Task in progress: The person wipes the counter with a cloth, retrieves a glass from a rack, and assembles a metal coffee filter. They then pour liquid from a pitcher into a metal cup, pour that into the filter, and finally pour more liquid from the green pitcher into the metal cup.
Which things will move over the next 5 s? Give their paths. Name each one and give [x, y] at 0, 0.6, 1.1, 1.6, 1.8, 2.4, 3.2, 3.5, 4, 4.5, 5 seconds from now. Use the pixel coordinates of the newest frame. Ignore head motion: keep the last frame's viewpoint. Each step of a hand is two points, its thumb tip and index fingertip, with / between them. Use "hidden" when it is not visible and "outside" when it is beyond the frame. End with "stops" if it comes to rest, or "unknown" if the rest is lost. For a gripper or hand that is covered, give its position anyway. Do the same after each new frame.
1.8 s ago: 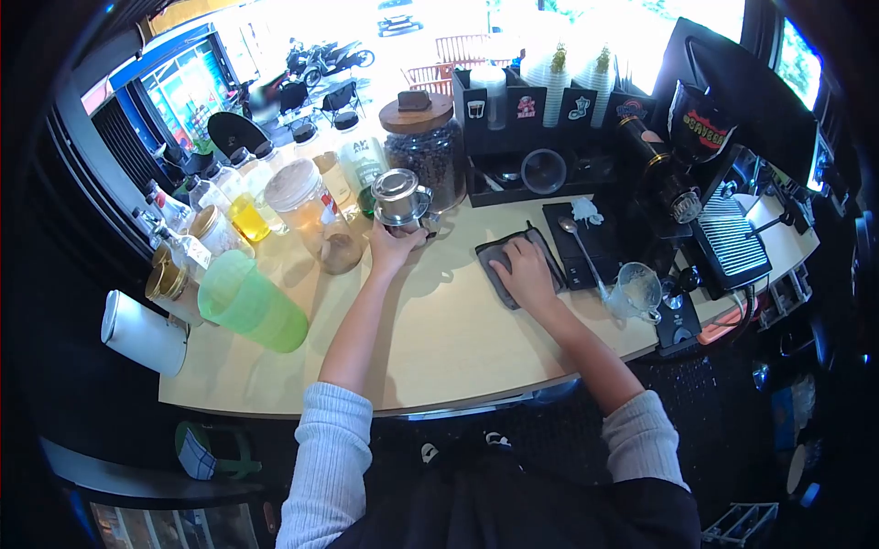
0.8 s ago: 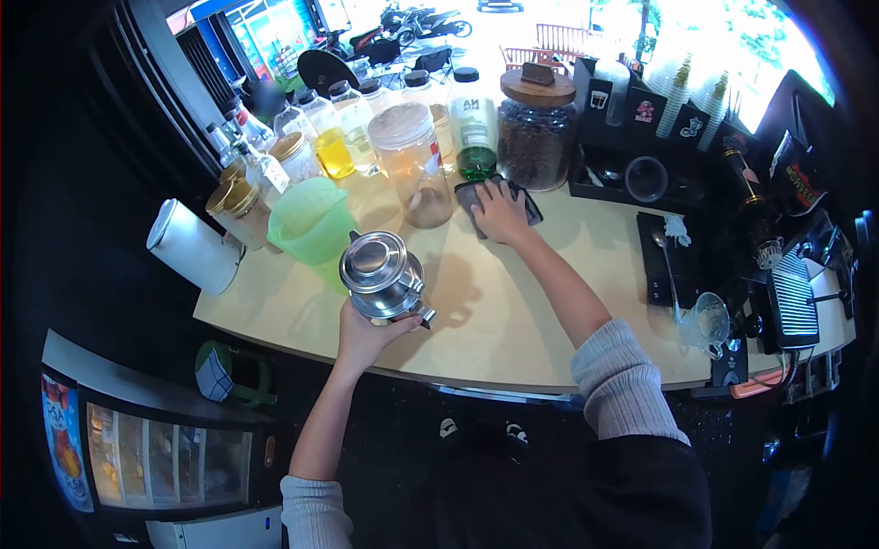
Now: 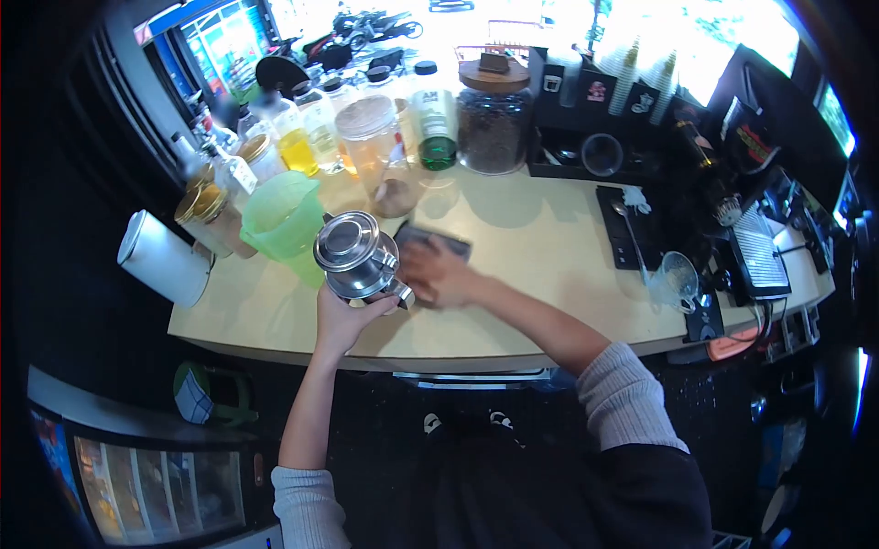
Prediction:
grey cloth: [431, 261] [545, 275] [553, 283] [544, 277] [545, 277] [546, 276] [428, 207] [372, 228] [264, 283] [252, 298] [434, 217]
metal coffee filter: [357, 258] [498, 181] [566, 176] stops
round metal filter lid: [346, 240] [497, 163] [568, 160] stops
steel cup with handle: [376, 287] [501, 212] [560, 203] stops
clear plastic jar with white lid: [379, 155] [379, 155] [379, 155] [378, 154] [390, 145] [501, 152] stops
green plastic pitcher: [286, 225] [286, 225] [286, 225] [286, 225] [286, 225] [286, 225] [302, 230] [291, 241] [182, 320] [174, 319] [235, 259]
left hand: [395, 303]/[378, 273] [525, 226]/[509, 199] [581, 216]/[545, 185] [404, 166]/[338, 156] [431, 166]/[367, 145] [527, 185]/[466, 144] [250, 242]/[257, 237] [234, 241]/[244, 262] [147, 340]/[156, 357] [143, 339]/[154, 358] [193, 270]/[198, 292]
right hand: [420, 278]/[408, 254] [526, 294]/[528, 260] stops

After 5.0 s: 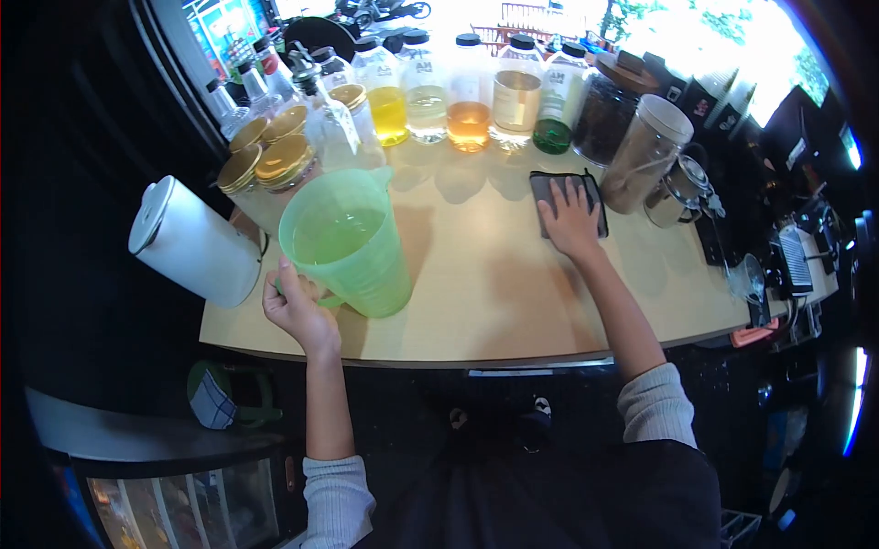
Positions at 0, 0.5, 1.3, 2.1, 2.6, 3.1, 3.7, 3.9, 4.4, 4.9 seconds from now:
grey cloth: [569, 205] [610, 268] [670, 297] [766, 354] [656, 298] [643, 349] [769, 373] [773, 375] [770, 389] [758, 405]
green plastic pitcher: [347, 242] [424, 198] stops
left hand: [282, 259]/[293, 292] [372, 201]/[383, 239] [588, 303]/[578, 286] [692, 320]/[691, 300] [551, 374]/[532, 362] [550, 382]/[535, 372] [730, 359]/[725, 345] [745, 345]/[743, 339] [738, 339]/[741, 324] [704, 346]/[697, 340]
right hand: [536, 205]/[549, 180] [579, 285]/[581, 249] [624, 324]/[619, 292] [750, 345]/[750, 336] [616, 295]/[608, 263] [594, 360]/[582, 338] [762, 337]/[751, 328] [766, 339]/[758, 330] [734, 375]/[736, 360] [760, 333]/[757, 323]

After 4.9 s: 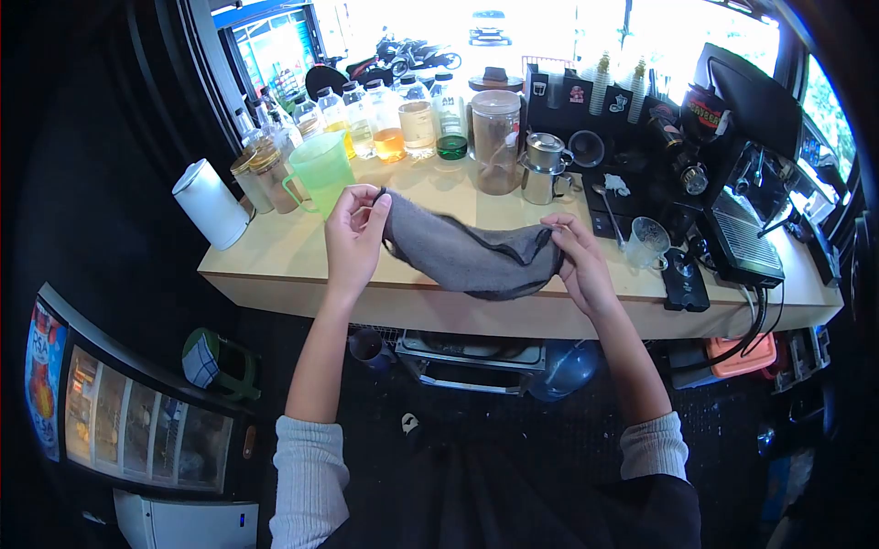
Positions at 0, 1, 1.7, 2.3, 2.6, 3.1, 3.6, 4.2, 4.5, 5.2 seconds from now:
grey cloth: [471, 257] [464, 252] [459, 231] [438, 250] [412, 251] [400, 180] stops
clear glass mug: [646, 243] [646, 243] [646, 243] [646, 243] [646, 243] [646, 243] [646, 243] [650, 236] [600, 200] [500, 197]
left hand: [381, 196]/[380, 196] [394, 267]/[392, 264] [404, 248]/[400, 244] [449, 229]/[445, 212] [403, 208]/[403, 195] [392, 206]/[392, 193] [549, 210]/[555, 189] [645, 256]/[642, 204] [605, 229]/[590, 172] [507, 227]/[490, 187]
right hand: [555, 232]/[550, 224] [538, 257]/[535, 259] [518, 235]/[518, 230] [463, 220]/[452, 210] [439, 222]/[434, 203] [423, 207]/[422, 193] [590, 201]/[594, 193] [668, 251]/[661, 261] [630, 215]/[621, 226] [547, 158]/[551, 155]

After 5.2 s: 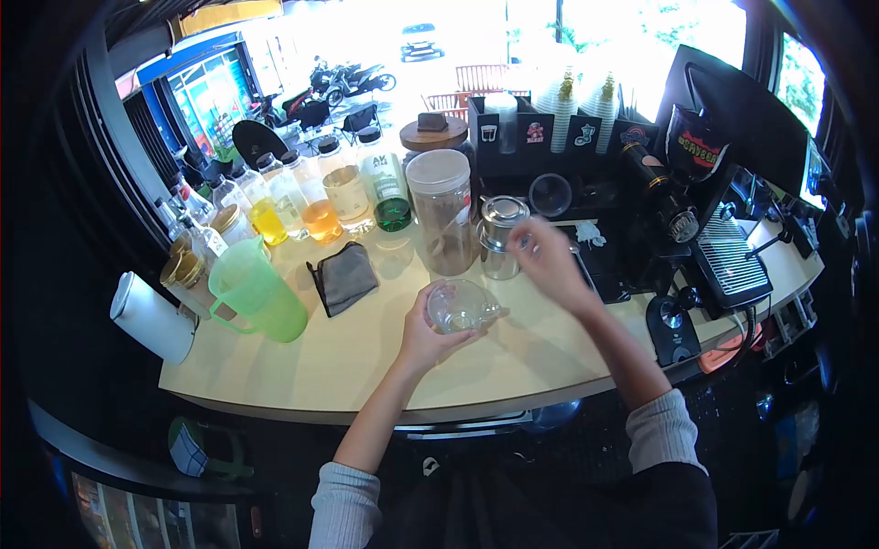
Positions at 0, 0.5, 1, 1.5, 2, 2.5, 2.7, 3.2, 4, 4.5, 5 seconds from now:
metal coffee filter: [503, 224] [505, 226] [515, 227] [468, 280] [466, 285] [457, 294] [446, 295] stops
round metal filter lid: [504, 210] [505, 212] [517, 212] [467, 266] [465, 272] [455, 281] [444, 283] [443, 285] [504, 290] [505, 318] [500, 326]
clear glass mug: [460, 309] [465, 302] [469, 316] [469, 316] [469, 316] [458, 325] [447, 325] [446, 315] stops
left hand: [473, 334]/[445, 283] [469, 333]/[436, 273] [464, 324]/[427, 282] [455, 336]/[419, 297] [486, 358]/[485, 331] [450, 342]/[452, 339] [417, 323]/[422, 321] [409, 299]/[409, 290] [410, 300]/[414, 294] [408, 290]/[416, 301] [409, 300]/[414, 311]
right hand: [512, 246]/[517, 238] [536, 223]/[533, 232] [547, 234]/[538, 242] [505, 284]/[495, 288] [500, 295]/[492, 300] [492, 305]/[492, 303] [522, 267]/[525, 259] [444, 315]/[438, 244] [525, 264]/[498, 275] [511, 299]/[511, 303] [516, 317]/[506, 309]

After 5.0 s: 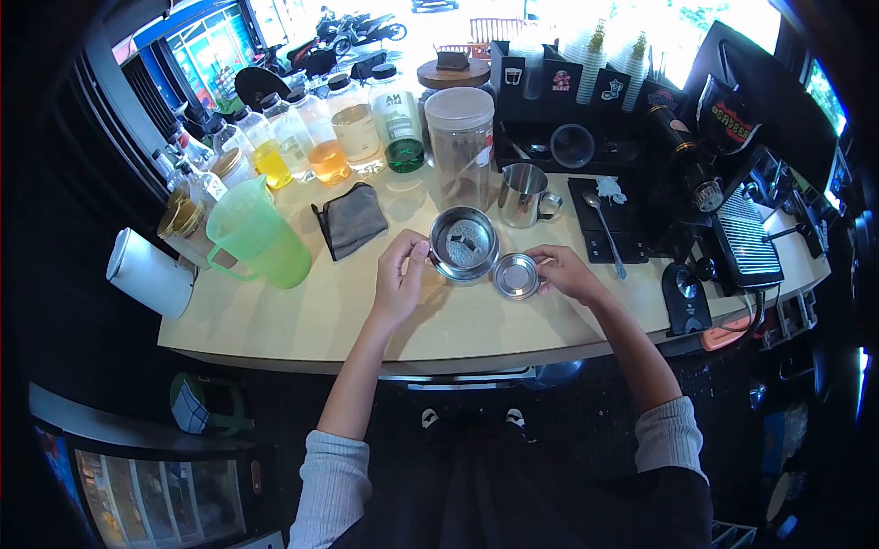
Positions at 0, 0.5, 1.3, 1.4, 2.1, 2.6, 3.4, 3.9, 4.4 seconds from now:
metal coffee filter: [463, 243] [478, 226] [570, 245] [579, 248] [560, 285] [527, 307] [563, 298] [552, 285] [569, 293]
steel cup with handle: [522, 195] [522, 195] [522, 195] [522, 195] [522, 195] [541, 203] [619, 249] stops
left hand: [424, 241]/[429, 254] [431, 220]/[445, 236] [545, 239]/[543, 248] [555, 242]/[549, 243] [534, 281]/[551, 273] [505, 304]/[516, 294] [547, 295]/[555, 285] [541, 270]/[546, 269] [545, 279]/[558, 277]
right hand: [533, 267]/[523, 259] [541, 251]/[529, 243] [601, 257]/[586, 244] [609, 260]/[595, 247] [594, 241]/[580, 235] [562, 195]/[560, 210] [647, 245]/[653, 243] [642, 239]/[646, 240] [636, 254]/[643, 241]

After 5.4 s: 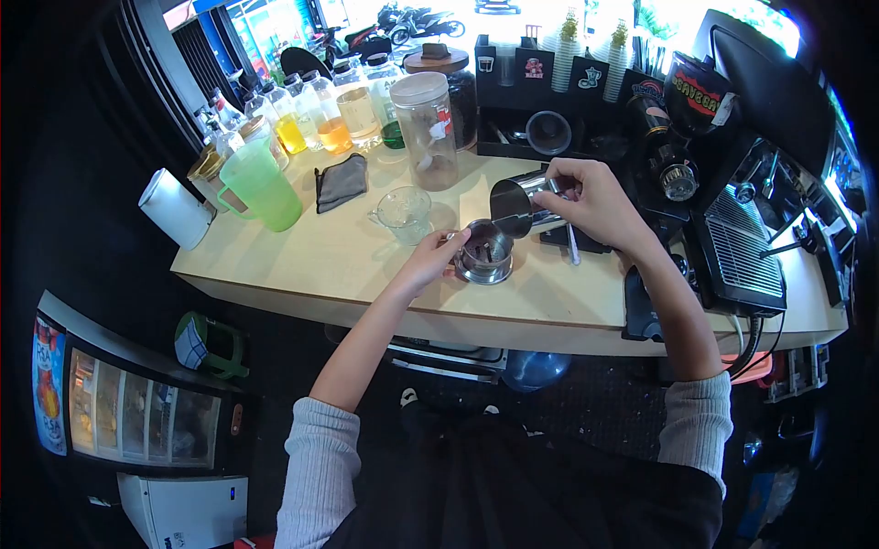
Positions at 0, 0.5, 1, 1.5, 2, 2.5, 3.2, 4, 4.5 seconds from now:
steel cup with handle: [523, 203] [462, 174] [278, 194] [279, 226] [272, 229] [274, 228] stops
green plastic pitcher: [260, 187] [260, 187] [260, 187] [256, 188] [246, 199] [244, 200] [240, 203] [236, 206] [248, 204]
left hand: [464, 230]/[462, 240] [433, 248]/[430, 235] [220, 195]/[234, 190] [212, 175]/[227, 170] [213, 179]/[221, 168] [221, 185]/[225, 171] unknown
right hand: [544, 200]/[556, 198] [491, 163]/[504, 167] [306, 168]/[315, 179] [308, 209]/[311, 221] [300, 216]/[305, 225] [301, 216]/[305, 226] stops

